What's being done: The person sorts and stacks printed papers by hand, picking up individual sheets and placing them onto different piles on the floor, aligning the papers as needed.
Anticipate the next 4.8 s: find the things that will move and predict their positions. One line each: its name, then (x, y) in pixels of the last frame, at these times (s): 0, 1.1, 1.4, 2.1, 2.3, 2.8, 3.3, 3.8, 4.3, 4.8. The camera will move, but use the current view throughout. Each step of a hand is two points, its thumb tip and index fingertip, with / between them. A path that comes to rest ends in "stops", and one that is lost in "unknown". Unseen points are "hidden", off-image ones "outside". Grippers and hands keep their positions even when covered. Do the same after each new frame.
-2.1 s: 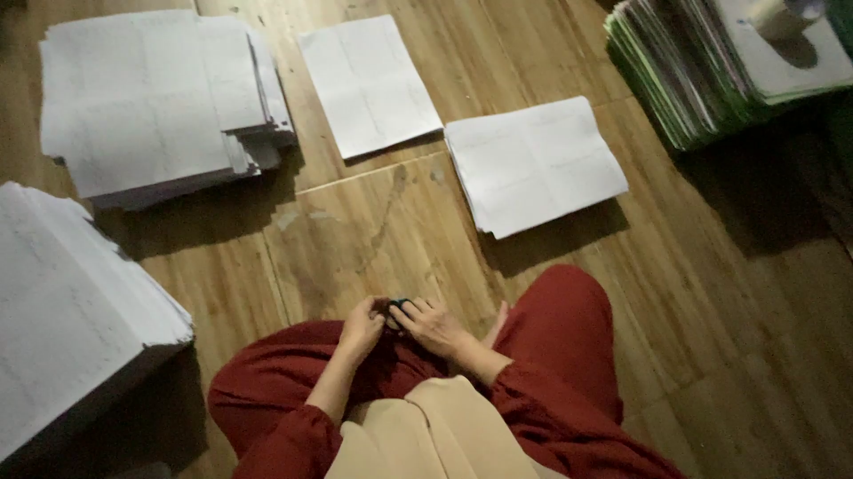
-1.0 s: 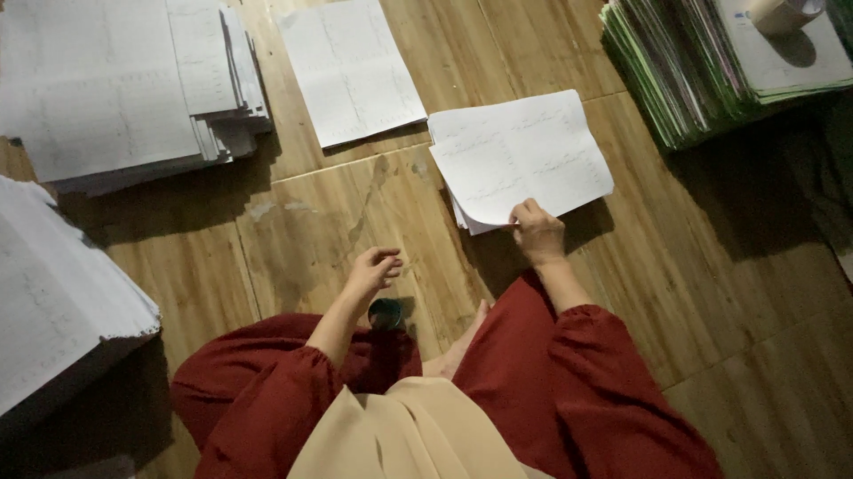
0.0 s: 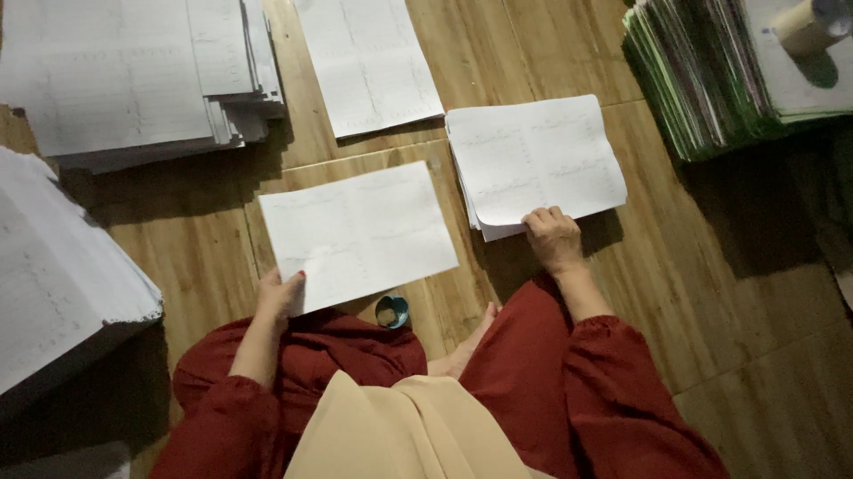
white printed sheet: (536, 160) (368, 244) (373, 246) (357, 250) hidden hidden hidden hidden hidden hidden
white printed sheet: hidden (533, 174) (540, 168) (449, 192) (382, 225) (370, 247) (366, 246) hidden hidden hidden
white printed sheet: hidden hidden hidden (529, 180) (529, 180) (533, 180) (504, 191) (397, 226) (380, 251) (378, 247)
left hand: (304, 275)/(293, 269) (310, 279)/(300, 272) (317, 281)/(307, 276) (313, 275)/(310, 273) (268, 261)/(303, 268) (319, 284)/(311, 278) (312, 283)/(307, 277) (268, 259)/(305, 269) (313, 280)/(304, 275) (308, 278)/(301, 276)
right hand: (527, 224)/(531, 225) (491, 259)/(503, 203) (539, 228)/(540, 230) (440, 245)/(435, 241) (378, 280)/(368, 281) (525, 232)/(520, 212) (487, 228)/(487, 226) (382, 270)/(380, 276) (509, 247)/(523, 195) (512, 230)/(517, 235)

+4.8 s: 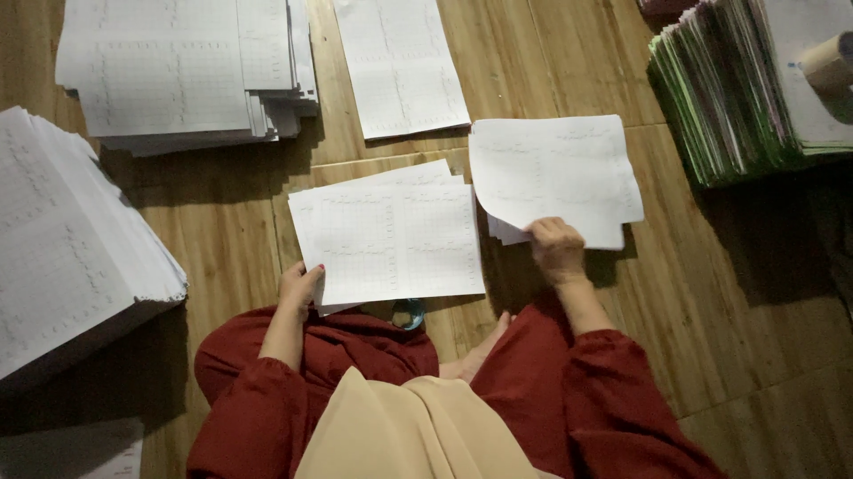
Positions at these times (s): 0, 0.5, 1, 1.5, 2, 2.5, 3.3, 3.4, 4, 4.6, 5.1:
white printed sheet: (556, 170) (392, 238) (389, 247) (391, 245) hidden hidden hidden hidden hidden hidden hidden
white printed sheet: hidden (562, 177) (562, 183) (533, 194) (404, 259) (404, 257) hidden hidden hidden hidden hidden
white printed sheet: hidden hidden hidden hidden (565, 181) (565, 181) (395, 256) stops
right hand: (528, 234)/(533, 239) (373, 295)/(375, 293) (560, 244)/(552, 217) (510, 236)/(509, 233) (389, 305)/(392, 287) (568, 235)/(562, 226) (383, 309)/(381, 301) (427, 276)/(420, 263) (571, 238)/(559, 237) (553, 258)/(551, 226) (558, 239)/(555, 228)

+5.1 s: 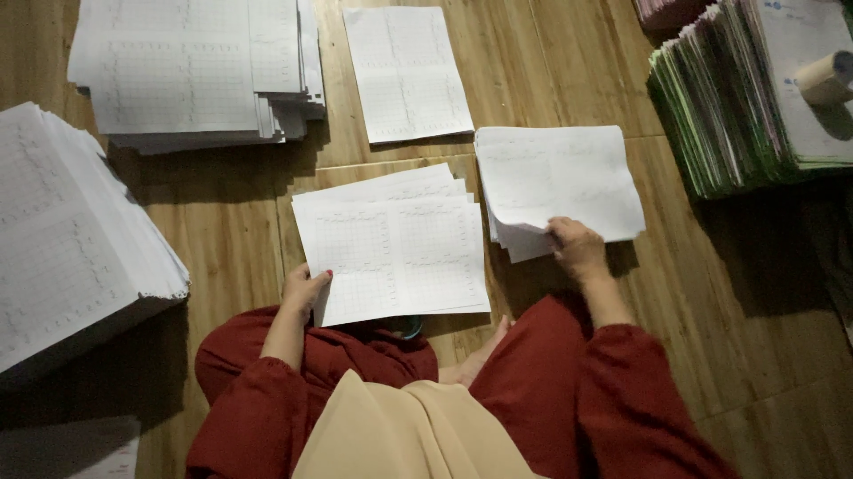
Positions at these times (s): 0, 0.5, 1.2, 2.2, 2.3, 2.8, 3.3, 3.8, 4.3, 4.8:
white printed sheet: (560, 181) (397, 258) (397, 268) hidden hidden hidden hidden hidden hidden hidden
white printed sheet: hidden (555, 192) (555, 192) (396, 266) (397, 269) (393, 266) hidden hidden hidden hidden
white printed sheet: hidden hidden hidden (558, 190) (558, 190) (552, 183) (398, 231) (380, 257) (380, 255) hidden
white printed sheet: hidden hidden hidden hidden hidden hidden (552, 189) (549, 189) (550, 183) (421, 237)
left hand: (330, 277)/(321, 271) (337, 276)/(326, 274) (329, 280)/(319, 275) (335, 284)/(323, 280) (332, 282)/(321, 278) (329, 279)/(319, 277) (307, 252)/(316, 263) (330, 282)/(317, 280) (328, 281)/(316, 279) (303, 240)/(315, 261)
right hand: (554, 244)/(551, 233) (380, 309)/(379, 299) (558, 257)/(544, 224) (441, 267)/(445, 248) (506, 254)/(514, 211) (552, 241)/(551, 238) (395, 292)/(399, 298) (536, 263)/(531, 220) (549, 235)/(540, 232) (400, 288)/(399, 288)

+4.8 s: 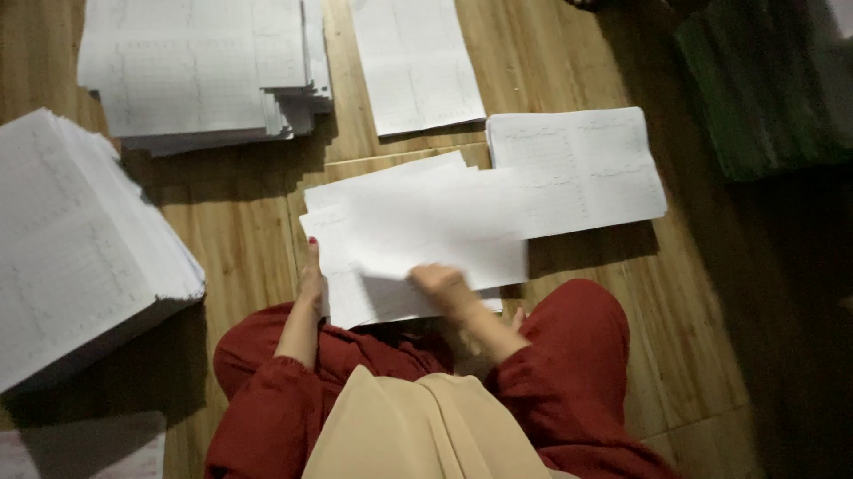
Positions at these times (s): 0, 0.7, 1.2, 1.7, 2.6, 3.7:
white printed sheet: (435, 226) (405, 250) (406, 250) (407, 253) hidden hidden
white printed sheet: (578, 170) (577, 168) (578, 169) (526, 197) (403, 245) hidden
white printed sheet: hidden hidden hidden hidden (574, 171) (405, 235)
left hand: (316, 230)/(330, 250) (344, 268)/(333, 263) (343, 269)/(332, 264) (318, 244)/(322, 263) (339, 265)/(330, 261) (332, 249)/(330, 256)
right hand: (415, 277)/(414, 277) (556, 236)/(553, 212) (556, 235)/(559, 225) (490, 249)/(480, 237) (561, 227)/(556, 223) (391, 295)/(391, 295)

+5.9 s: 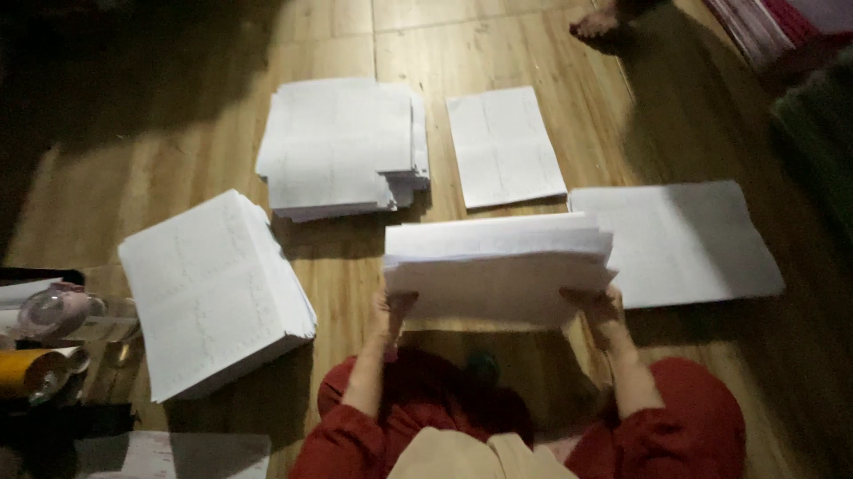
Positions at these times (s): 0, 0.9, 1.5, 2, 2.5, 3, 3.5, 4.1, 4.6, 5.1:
bundle of white printed sheets: (496, 270) (495, 267) (333, 94) (338, 140) stops
white printed sheet: (676, 243) (676, 243) (676, 243) (676, 243) (676, 243) (676, 243) (658, 237) (518, 282) (484, 294) hidden
white printed sheet: hidden hidden hidden hidden hidden hidden hidden (667, 226) (635, 249) (494, 297)
left hand: (412, 295)/(406, 279) (405, 291)/(418, 278) (357, 274)/(374, 272) (377, 273)/(382, 273) (401, 296)/(400, 292) (456, 339)/(456, 336) (497, 310)/(499, 305) (465, 307)/(451, 302) (444, 320)/(433, 316) (439, 308)/(432, 302)
right hand: (588, 291)/(584, 279) (566, 276)/(564, 263) (385, 110)/(389, 105) (419, 172)/(432, 162) (477, 349)/(461, 336) (488, 351)/(479, 344) (643, 293)/(639, 292) (601, 301)/(607, 278) (619, 297)/(615, 299) (494, 327)/(498, 311)

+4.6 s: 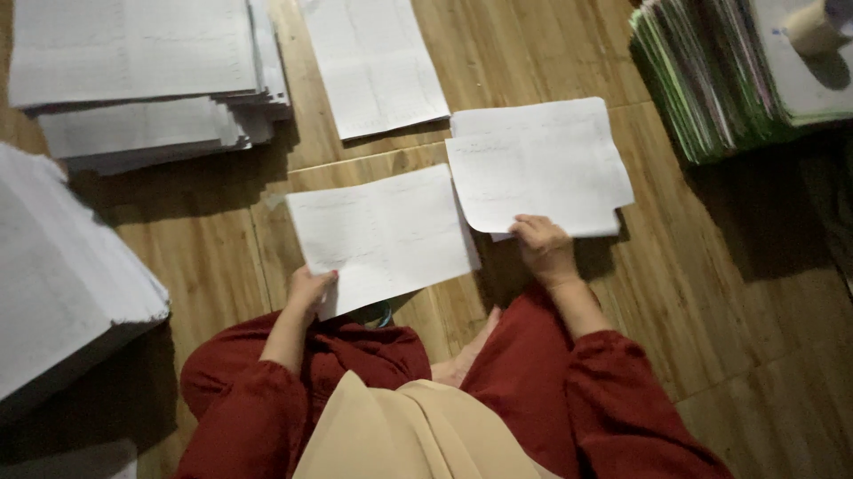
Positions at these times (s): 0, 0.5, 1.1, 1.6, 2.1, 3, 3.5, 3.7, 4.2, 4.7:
white printed sheet: (533, 184) (394, 246) (380, 238) hidden hidden hidden hidden hidden hidden hidden
white printed sheet: hidden (552, 166) (516, 194) (386, 243) (390, 244) hidden hidden hidden hidden hidden
white printed sheet: hidden hidden hidden (556, 173) (531, 193) (390, 248) hidden hidden hidden hidden
white printed sheet: hidden hidden hidden hidden hidden (550, 188) (394, 241) (392, 251) (392, 246) hidden
white printed sheet: hidden hidden hidden hidden hidden hidden (549, 169) (549, 169) (532, 201) (385, 262)
left hand: (341, 273)/(327, 269) (332, 263)/(323, 256) (311, 253)/(312, 254) (331, 267)/(318, 258) (332, 266)/(322, 257) (324, 266)/(312, 259) (327, 254)/(315, 257) (320, 267)/(306, 260) (323, 261)/(310, 254) (318, 266)/(303, 259)
right hand: (518, 232)/(514, 234) (397, 284)/(399, 266) (490, 244)/(481, 241) (445, 258)/(445, 240) (518, 240)/(509, 240) (548, 238)/(535, 234) (374, 292)/(380, 285) (480, 240)/(492, 208) (528, 244)/(512, 237) (404, 277)/(408, 245)

